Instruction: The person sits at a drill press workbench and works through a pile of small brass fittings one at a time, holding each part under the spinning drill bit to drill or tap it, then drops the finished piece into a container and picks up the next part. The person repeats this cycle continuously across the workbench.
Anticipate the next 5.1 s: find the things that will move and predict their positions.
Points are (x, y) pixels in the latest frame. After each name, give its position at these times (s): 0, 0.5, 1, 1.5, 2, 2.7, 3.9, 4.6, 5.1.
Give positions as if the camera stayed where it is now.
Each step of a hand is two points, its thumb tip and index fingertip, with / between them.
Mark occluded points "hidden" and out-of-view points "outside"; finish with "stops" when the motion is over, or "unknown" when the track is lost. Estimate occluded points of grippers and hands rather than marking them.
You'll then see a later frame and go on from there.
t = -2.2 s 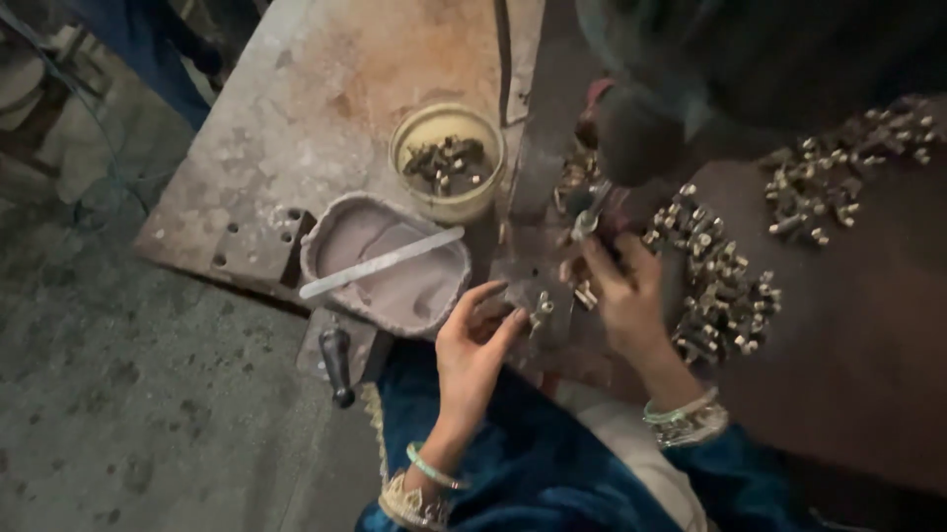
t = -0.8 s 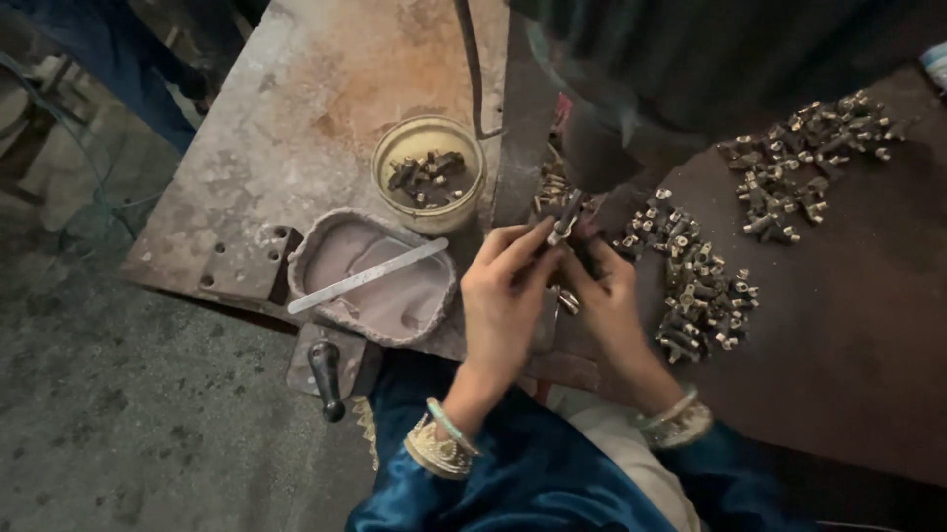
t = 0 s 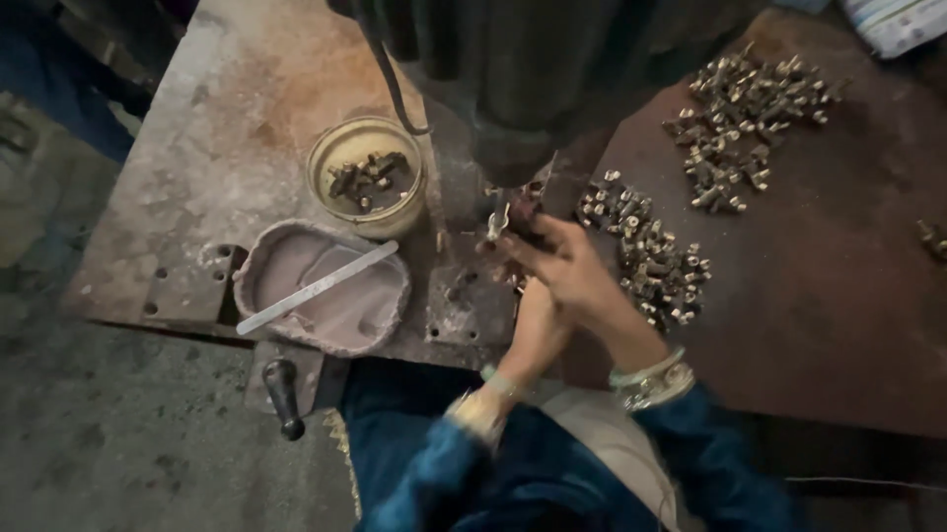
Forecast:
brass valve fitting: (497, 223) (506, 216) (506, 216) (509, 220) (499, 226) (506, 226) (509, 225) (421, 235) hidden
brass valve fitting: hidden (557, 311) (511, 307) (479, 304) (479, 304) (479, 304) (462, 258) (524, 275) (498, 234)
small brass pin: hidden hidden hidden hidden (371, 327) (470, 325) hidden hidden hidden
left hand: (577, 302)/(576, 282) (540, 334)/(541, 303) (508, 313)/(512, 294) (435, 347)/(443, 331) (367, 330)/(371, 313) (469, 347)/(464, 328) (454, 278)/(423, 227) (403, 254)/(401, 231) (492, 256)/(477, 227)
right hand: (506, 242)/(492, 226) (518, 229)/(497, 219) (518, 232)/(497, 217) (516, 238)/(504, 231) (505, 241)/(495, 228) (509, 242)/(501, 232) (518, 251)/(508, 235) (547, 311)/(523, 280) (513, 254)/(504, 228)

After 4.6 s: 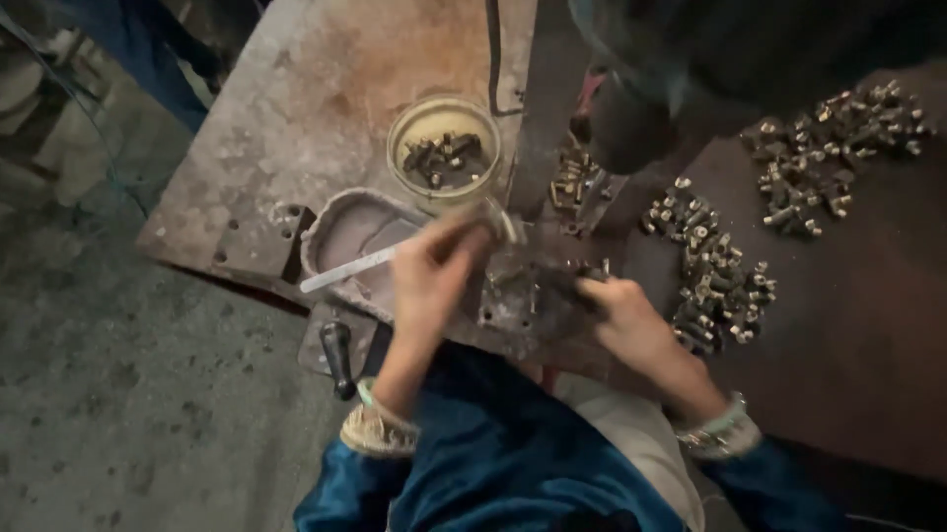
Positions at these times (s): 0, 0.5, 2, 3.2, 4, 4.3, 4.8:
brass valve fitting: (583, 281) (575, 235) (582, 217) (586, 227) (581, 224) (580, 228) (582, 233)
brass valve fitting: hidden hidden (562, 298) (546, 304) (546, 304) (539, 305) (528, 306)
dark maroon holding pad: (603, 229) (600, 232) (609, 204) (610, 223) stops
small brass pin: hidden hidden hidden (432, 319) (545, 317) hidden hidden
left hand: (479, 241)/(480, 218) (575, 255)/(565, 223) (547, 341)/(566, 310) (431, 314)/(434, 301) (534, 336)/(532, 319) (508, 308)/(509, 272) (527, 307)/(517, 274)
right hand: (602, 320)/(583, 285) (583, 257)/(576, 230) (595, 234)/(576, 222) (589, 243)/(576, 233) (584, 243)/(572, 233) (582, 244)/(569, 234) (586, 251)/(575, 237)

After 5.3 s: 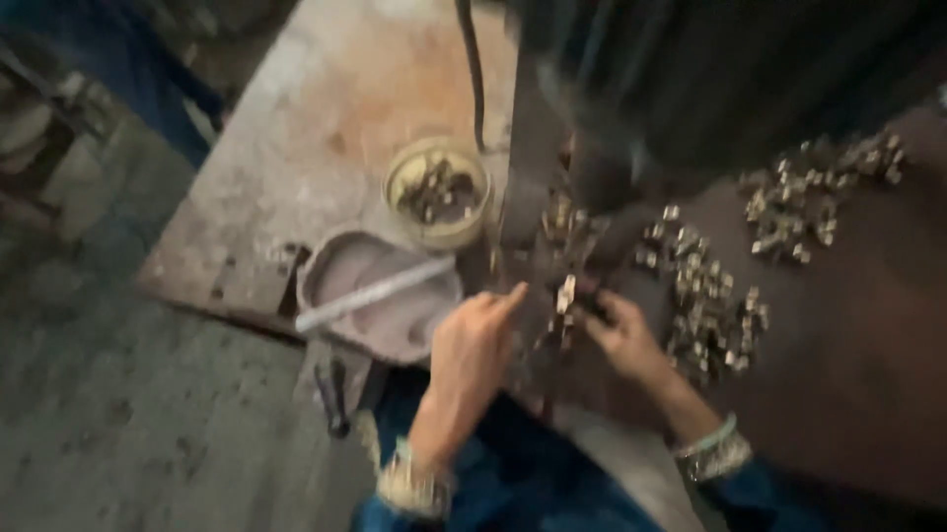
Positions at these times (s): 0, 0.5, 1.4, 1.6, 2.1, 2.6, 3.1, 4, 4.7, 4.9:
brass valve fitting: (565, 297) (476, 240) hidden hidden hidden hidden hidden hidden hidden hidden
brass valve fitting: (521, 340) (573, 302) (577, 232) (579, 231) (575, 231) (577, 234) (571, 236) (566, 240) (572, 243) (571, 249)
brass valve fitting: hidden hidden hidden hidden (613, 358) (536, 328) (528, 326) stops
dark maroon holding pad: (587, 291) (592, 273) (602, 229) (603, 227) (592, 214) (598, 220) (596, 230) (593, 238) (598, 241) (596, 246)
small brass pin: hidden hidden hidden hidden hidden hidden hidden (423, 330) (515, 351) hidden
left hand: (507, 328)/(522, 290) (471, 260)/(466, 219) (688, 366)/(712, 346) (696, 375)/(716, 363) (607, 366)/(614, 340) (529, 339)/(535, 301) (595, 385)/(611, 363) (413, 325)/(416, 312) (511, 370)/(506, 356) (526, 366)/(522, 349)
right hand: (576, 316)/(569, 291) (569, 331)/(563, 310) (575, 250)/(566, 242) (579, 245)/(567, 233) (585, 246)/(562, 231) (586, 249)/(563, 238) (577, 257)/(566, 238) (568, 259)/(561, 246) (575, 260)/(563, 252) (574, 266)/(562, 250)

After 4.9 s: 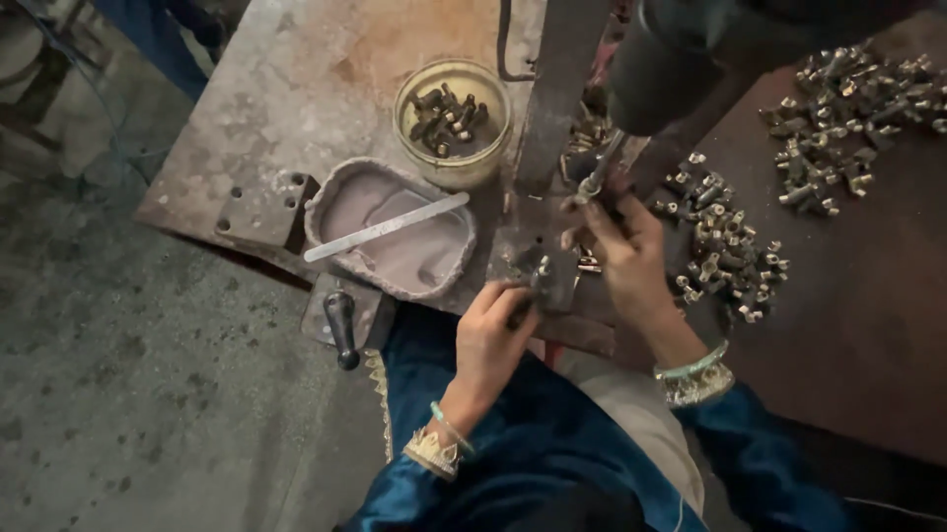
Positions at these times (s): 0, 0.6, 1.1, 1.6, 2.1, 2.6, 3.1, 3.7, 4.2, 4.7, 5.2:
brass valve fitting: (540, 272) (535, 258) (573, 185) (556, 275) (567, 231) (593, 172) (575, 182) (585, 175) (579, 174) (579, 176) (593, 176)
brass valve fitting: hidden hidden hidden hidden hidden hidden (624, 338) (595, 297) (567, 257) (534, 279) (534, 279)
dark maroon holding pad: (617, 183) (618, 176) (611, 176) (577, 279) (587, 227) (627, 174) (610, 161) (619, 158) (614, 155) (613, 162) (622, 173)
left hand: (535, 309)/(531, 292) (530, 270)/(536, 235) (563, 193)/(534, 128) (543, 287)/(542, 260) (564, 252)/(562, 215) (591, 307)/(603, 289) (616, 332)/(623, 323) (559, 295)/(581, 260) (551, 301)/(582, 267) (618, 316)/(627, 297) (413, 271)/(421, 263)
right hand: (591, 204)/(580, 187) (592, 199)/(580, 185) (595, 214)/(586, 191) (573, 319)/(561, 296) (573, 255)/(565, 226) (598, 190)/(592, 183) (599, 194)/(579, 177) (604, 192)/(584, 172) (601, 189)/(581, 174) (597, 195)/(578, 178) (597, 195)/(591, 183)

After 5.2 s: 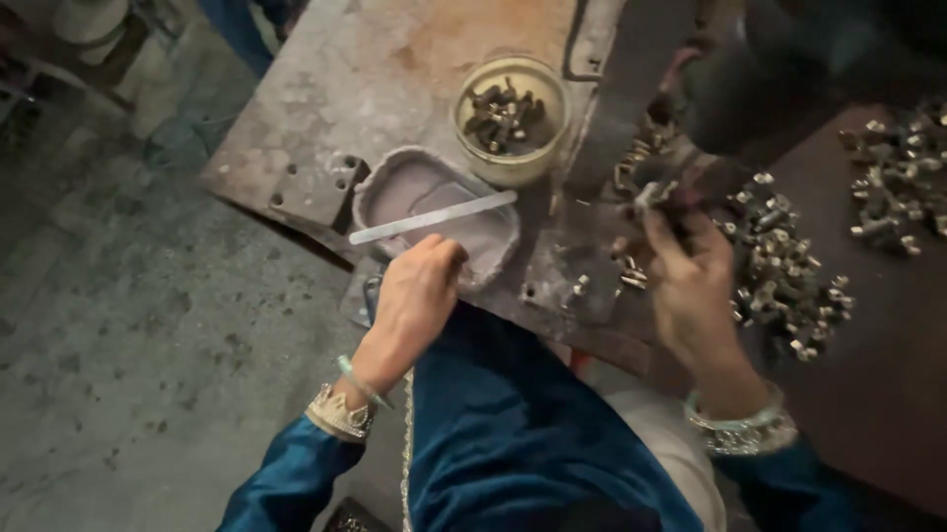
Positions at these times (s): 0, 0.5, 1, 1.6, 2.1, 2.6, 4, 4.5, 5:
brass valve fitting: (651, 195) (648, 203) (642, 208) (646, 199) (647, 210) (613, 255) hidden hidden hidden
brass valve fitting: (577, 291) (577, 291) (577, 291) (577, 289) (565, 290) (574, 294) (645, 193) (633, 198) (645, 202)
dark maroon holding pad: (684, 197) (680, 202) (673, 210) (677, 199) (677, 209) (638, 254) (676, 205) (673, 190) (679, 187)
small brass pin: (466, 270) (474, 272) (550, 317) hidden hidden hidden hidden hidden hidden
left hand: (455, 269)/(464, 262) (457, 273)/(462, 260) (540, 327)/(536, 316) (570, 280)/(575, 246) (556, 295)/(549, 260) (579, 245)/(596, 209) (604, 273)/(619, 245) (703, 330)/(698, 312) (600, 336)/(633, 309)
right hand: (654, 216)/(649, 203) (650, 222)/(645, 206) (645, 227)/(637, 211) (646, 219)/(639, 203) (645, 232)/(634, 213) (622, 276)/(618, 252) (641, 217)/(638, 207) (644, 220)/(642, 193) (659, 220)/(641, 191)

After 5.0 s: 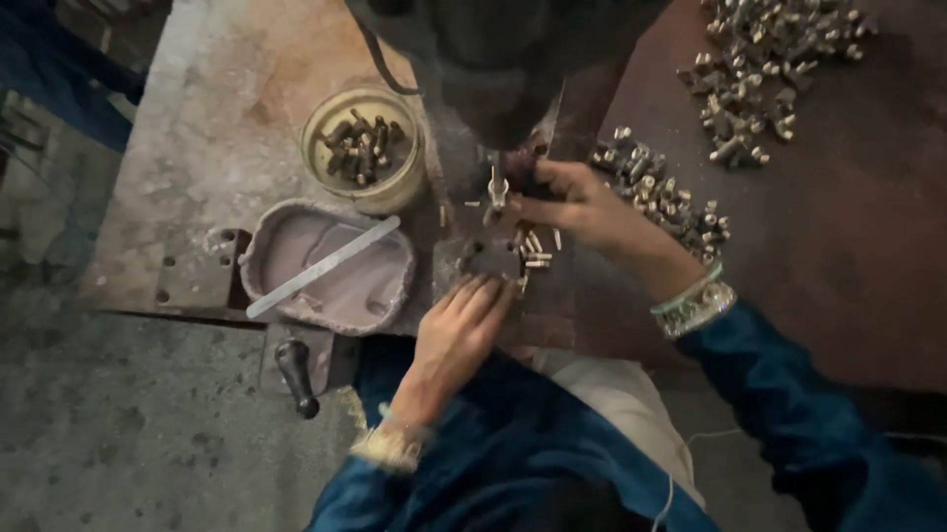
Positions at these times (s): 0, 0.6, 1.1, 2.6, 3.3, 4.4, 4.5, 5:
dark maroon holding pad: (519, 170) (516, 167) (522, 175) (524, 188) stops
left hand: (499, 330)/(517, 295) (554, 311)/(549, 302) (530, 360)/(549, 329) (378, 275)/(381, 261) (356, 281)/(353, 265) (381, 268)/(377, 255) (365, 268)/(359, 253) (372, 267)/(363, 254)
right hand: (511, 206)/(490, 183) (507, 205)/(486, 189) (512, 206)/(496, 190) (502, 215)/(494, 199) (497, 216)/(488, 204) stops

